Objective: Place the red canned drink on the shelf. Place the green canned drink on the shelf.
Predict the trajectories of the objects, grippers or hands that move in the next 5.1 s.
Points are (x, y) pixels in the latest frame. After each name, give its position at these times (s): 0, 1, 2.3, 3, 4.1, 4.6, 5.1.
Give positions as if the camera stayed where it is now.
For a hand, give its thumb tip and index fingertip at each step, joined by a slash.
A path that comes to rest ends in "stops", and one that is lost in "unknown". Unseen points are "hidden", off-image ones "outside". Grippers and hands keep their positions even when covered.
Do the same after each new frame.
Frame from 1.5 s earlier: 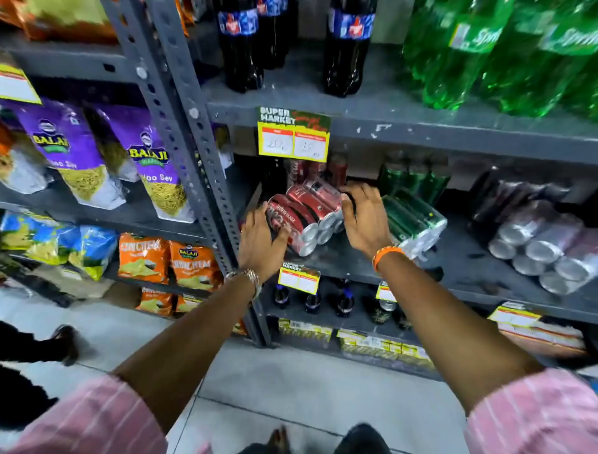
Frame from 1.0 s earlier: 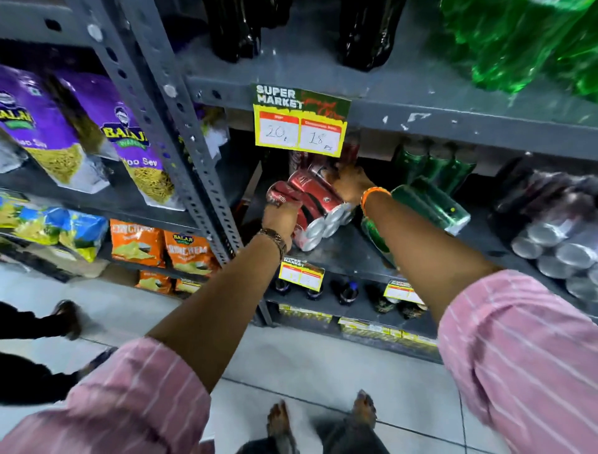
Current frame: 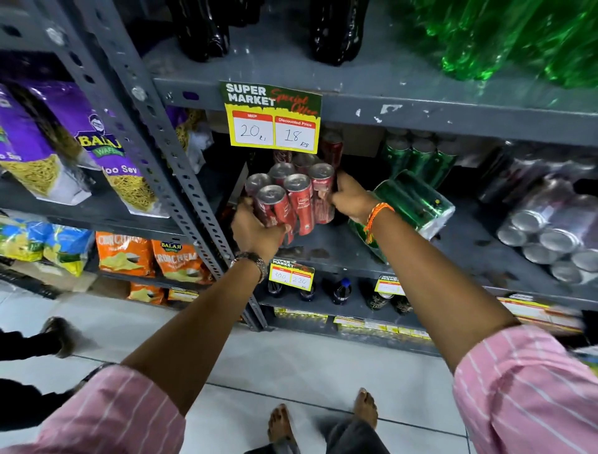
six-pack of red cola cans: (291, 198) (298, 207) (300, 204) (294, 208) stops
six-pack of green soda cans: (407, 211) (407, 211) (407, 211) (407, 211) (422, 205) (437, 213) (452, 223)
left hand: (293, 222)/(264, 205) (263, 190)/(282, 198) (266, 185)/(266, 181) (260, 204)/(256, 199) (408, 200)/(395, 202) (422, 234)/(395, 215) (412, 182)/(396, 177)
right hand: (319, 198)/(319, 180) (309, 194)/(334, 182) (337, 198)/(332, 193) (333, 192)/(327, 185) (430, 176)/(429, 179) (454, 219)/(455, 214) (478, 236)/(493, 224)

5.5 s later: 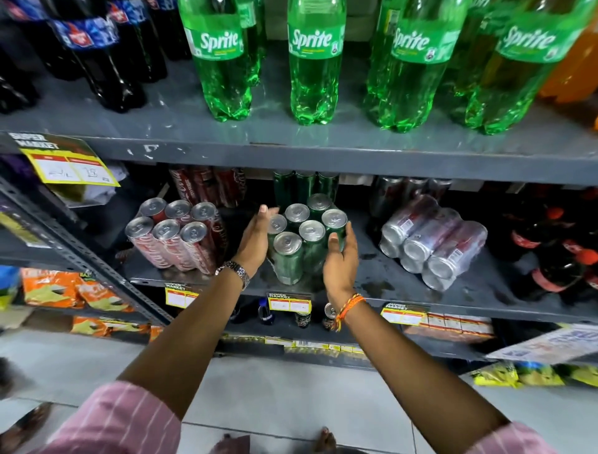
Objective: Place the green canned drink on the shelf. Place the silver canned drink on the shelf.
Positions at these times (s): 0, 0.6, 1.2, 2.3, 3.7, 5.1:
six-pack of green soda cans: (305, 238) (304, 238) (304, 234) (290, 239) stops
six-pack of silver soda cans: (433, 242) (433, 242) (433, 242) (439, 244) (421, 233) (416, 248)
left hand: (266, 205)/(281, 211) (285, 194)/(285, 195) (279, 192)/(280, 199) (312, 211)/(309, 191) (412, 235)/(406, 217) (408, 217)/(407, 218)
right hand: (331, 236)/(345, 223) (334, 225)/(334, 223) (328, 238)/(330, 230) (389, 218)/(391, 211) (455, 251)/(477, 242) (466, 239)/(480, 227)

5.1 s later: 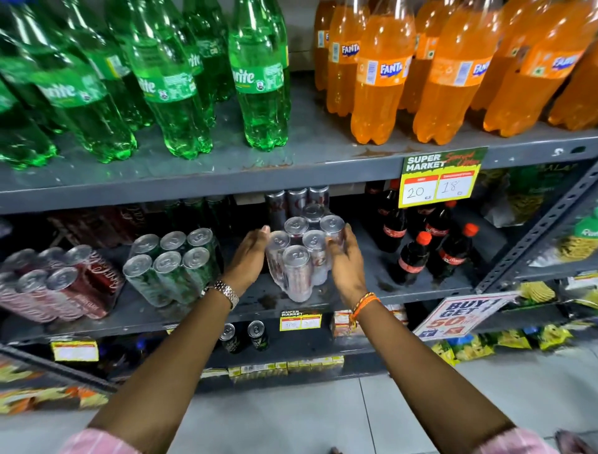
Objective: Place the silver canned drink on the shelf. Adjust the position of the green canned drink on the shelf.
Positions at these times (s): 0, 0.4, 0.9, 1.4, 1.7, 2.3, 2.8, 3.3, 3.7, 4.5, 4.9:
left hand: (268, 228)/(275, 229) (270, 250)/(283, 245) (291, 204)/(292, 203) (281, 208)/(280, 221) (268, 245)/(273, 242) (287, 275)/(276, 254) (293, 281)/(278, 263) (293, 281)/(277, 264) (293, 281)/(277, 261) (161, 293)/(141, 276) (161, 292)/(149, 274)
right hand: (325, 239)/(344, 226) (327, 237)/(328, 224) (317, 263)/(332, 254) (339, 257)/(343, 242) (339, 233)/(331, 225) (325, 268)/(337, 254) (330, 274)/(339, 259) (331, 275)/(339, 260) (332, 276)/(340, 261) (191, 281)/(218, 258) (193, 276)/(215, 265)

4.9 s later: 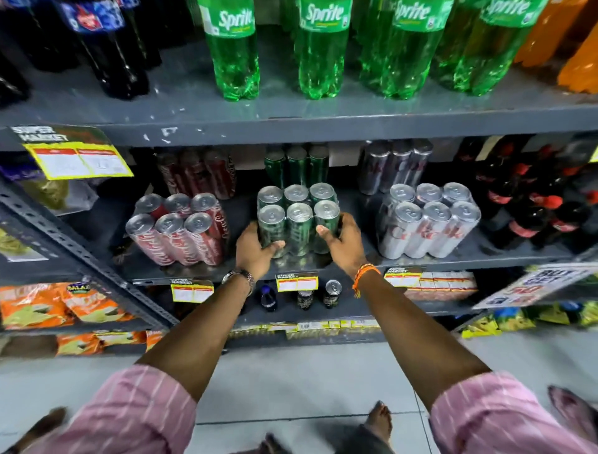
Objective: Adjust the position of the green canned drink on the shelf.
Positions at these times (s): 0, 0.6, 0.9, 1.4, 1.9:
left hand: (284, 242)/(267, 225) (285, 248)/(268, 231) (287, 248)/(268, 234) (287, 245)/(266, 232) (212, 267)/(188, 241)
right hand: (317, 227)/(332, 219) (320, 235)/(336, 227) (321, 236)/(335, 226) (319, 237)/(335, 224) (285, 240)/(303, 221)

